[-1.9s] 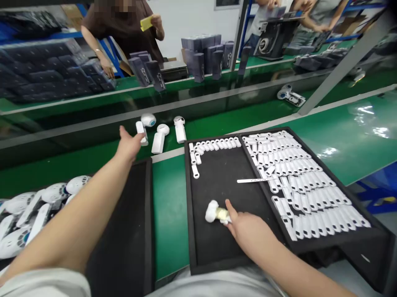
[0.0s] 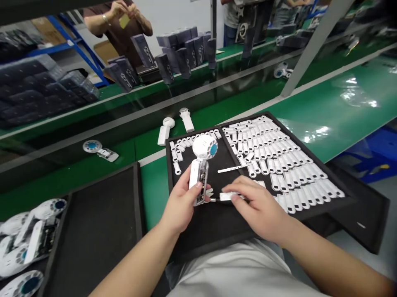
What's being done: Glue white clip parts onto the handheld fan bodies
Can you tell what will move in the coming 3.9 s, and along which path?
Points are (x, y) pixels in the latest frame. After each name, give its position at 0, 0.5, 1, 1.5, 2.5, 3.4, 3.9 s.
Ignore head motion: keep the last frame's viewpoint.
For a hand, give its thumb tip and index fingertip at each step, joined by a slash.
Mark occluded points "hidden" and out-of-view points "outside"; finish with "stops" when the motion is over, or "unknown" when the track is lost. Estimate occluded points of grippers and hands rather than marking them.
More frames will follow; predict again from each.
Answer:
hammer with white wrapped head: (215, 200) (233, 189) (256, 176) (232, 186) (188, 199) (195, 218) (193, 215)
white handheld fan body: (202, 167) (214, 170) (180, 173) (171, 175) (81, 206) (90, 207) (112, 191)
white plastic clip: (228, 196) (216, 190) (186, 183) (178, 187) (102, 212) (111, 213) (126, 201)
left hand: (203, 180)/(200, 165) (221, 200)/(207, 171) (192, 194)/(187, 173) (182, 191)/(179, 175) (108, 218)/(107, 195) (118, 214)/(125, 198) (130, 189)/(133, 188)
right hand: (233, 196)/(222, 195) (217, 191)/(218, 181) (245, 198)/(236, 194) (237, 198)/(238, 194) (196, 204)/(194, 191) (199, 217)/(197, 204) (199, 214)/(198, 207)

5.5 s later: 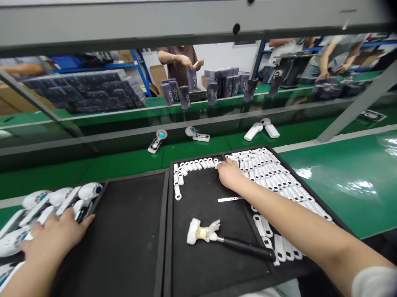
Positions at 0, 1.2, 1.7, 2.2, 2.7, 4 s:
hammer with white wrapped head: (225, 241) (225, 241) (225, 241) (225, 241) (225, 241) (227, 213)
white handheld fan body: (79, 206) (197, 188) (205, 188) (202, 188) (198, 188) (201, 200)
white plastic clip: (220, 164) (208, 212) (216, 208) (209, 208) (203, 206) (203, 213)
left hand: (101, 208)/(79, 213) (210, 221)/(191, 183) (216, 219)/(198, 183) (213, 219)/(197, 185) (209, 217)/(193, 185) (216, 224)/(201, 192)
right hand: (215, 174)/(217, 169) (209, 213)/(206, 205) (213, 207)/(218, 200) (207, 206)/(211, 198) (207, 219)/(209, 199) (231, 226)/(237, 237)

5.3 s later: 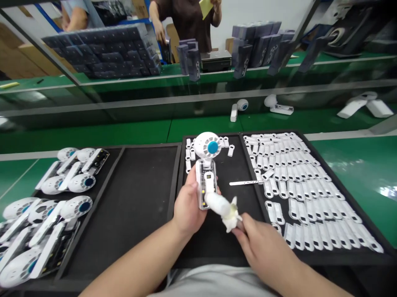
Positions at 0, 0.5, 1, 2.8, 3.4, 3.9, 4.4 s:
hammer with white wrapped head: (232, 218) (237, 215) (237, 215) (222, 201) (229, 207) (227, 212) (240, 224)
white handheld fan body: (207, 168) (255, 108) stops
white handheld fan body: (63, 226) (58, 229) (56, 230) (197, 168) (198, 173) (177, 125) (194, 135)
white plastic clip: (231, 150) (231, 150) (223, 166) (199, 175) (199, 185) (180, 137) (196, 147)
left hand: (201, 184)/(207, 170) (166, 119)/(151, 110) (72, 233)/(60, 230) (209, 199)/(202, 173) (207, 199)/(204, 176) (186, 127)/(189, 129) (209, 150)/(202, 143)
right hand: (244, 228)/(246, 240) (239, 176)/(234, 168) (232, 163)/(224, 161) (234, 215)/(236, 225) (236, 219)/(236, 228) (230, 220)/(234, 218) (252, 209)/(253, 199)

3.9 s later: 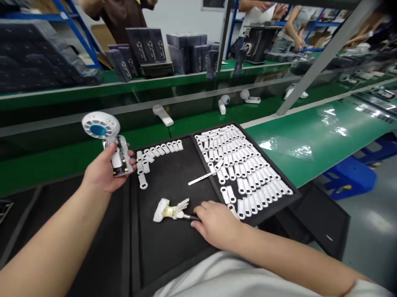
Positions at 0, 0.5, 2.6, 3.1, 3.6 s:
hammer with white wrapped head: (187, 216) (194, 221) stops
white handheld fan body: (110, 144) (132, 151) (120, 136) stops
white handheld fan body: hidden hidden hidden outside (66, 257)
white plastic clip: (115, 157) (134, 163) hidden hidden hidden
white plastic clip: hidden hidden (233, 181) (228, 190) (223, 201)
left hand: (122, 144)/(127, 145) (148, 162)/(143, 156) unknown
right hand: (193, 222)/(196, 218) (207, 203)/(206, 193) (236, 180)/(228, 178) unknown

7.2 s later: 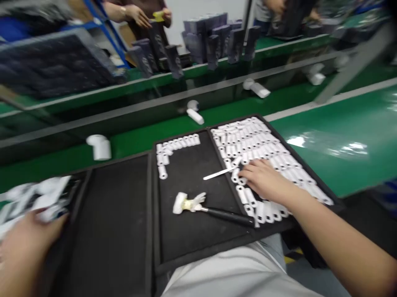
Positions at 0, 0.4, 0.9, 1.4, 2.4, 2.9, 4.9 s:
hammer with white wrapped head: (211, 211) (211, 211) (211, 211) (217, 199) (229, 177) (210, 210) (214, 227)
white handheld fan body: hidden (63, 225) (126, 182) (201, 173) (170, 159) (167, 165) (159, 130)
white handheld fan body: hidden hidden outside outside outside outside (73, 201)
white plastic clip: (244, 176) (254, 175) (242, 181) (207, 195) (165, 177) (162, 183) hidden
right hand: (251, 180)/(242, 179) (249, 178)/(247, 171) (241, 178)/(239, 170) (206, 196)/(210, 187) (219, 209)/(216, 207) (223, 226)/(220, 222) (261, 175)/(261, 171)

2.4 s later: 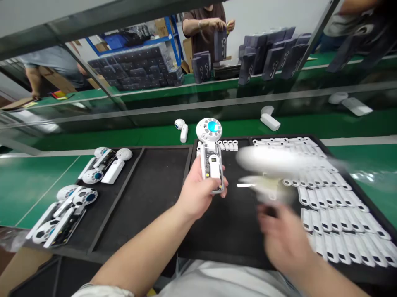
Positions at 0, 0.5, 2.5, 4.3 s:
hammer with white wrapped head: (270, 188) (239, 214) (236, 233) hidden
white handheld fan body: (211, 154) (206, 159) (203, 127) (203, 127)
white handheld fan body: (74, 213) (74, 213) (133, 165) (218, 158)
white plastic clip: (215, 167) (208, 172) hidden hidden
white plastic clip: hidden hidden (299, 195) (218, 169)
left hand: (222, 182)/(214, 161) (205, 168)/(209, 165) (147, 175)/(141, 176) (223, 183)/(217, 164)
right hand: (255, 215)/(249, 213) (254, 234)/(248, 230) (305, 200)/(304, 195) unknown

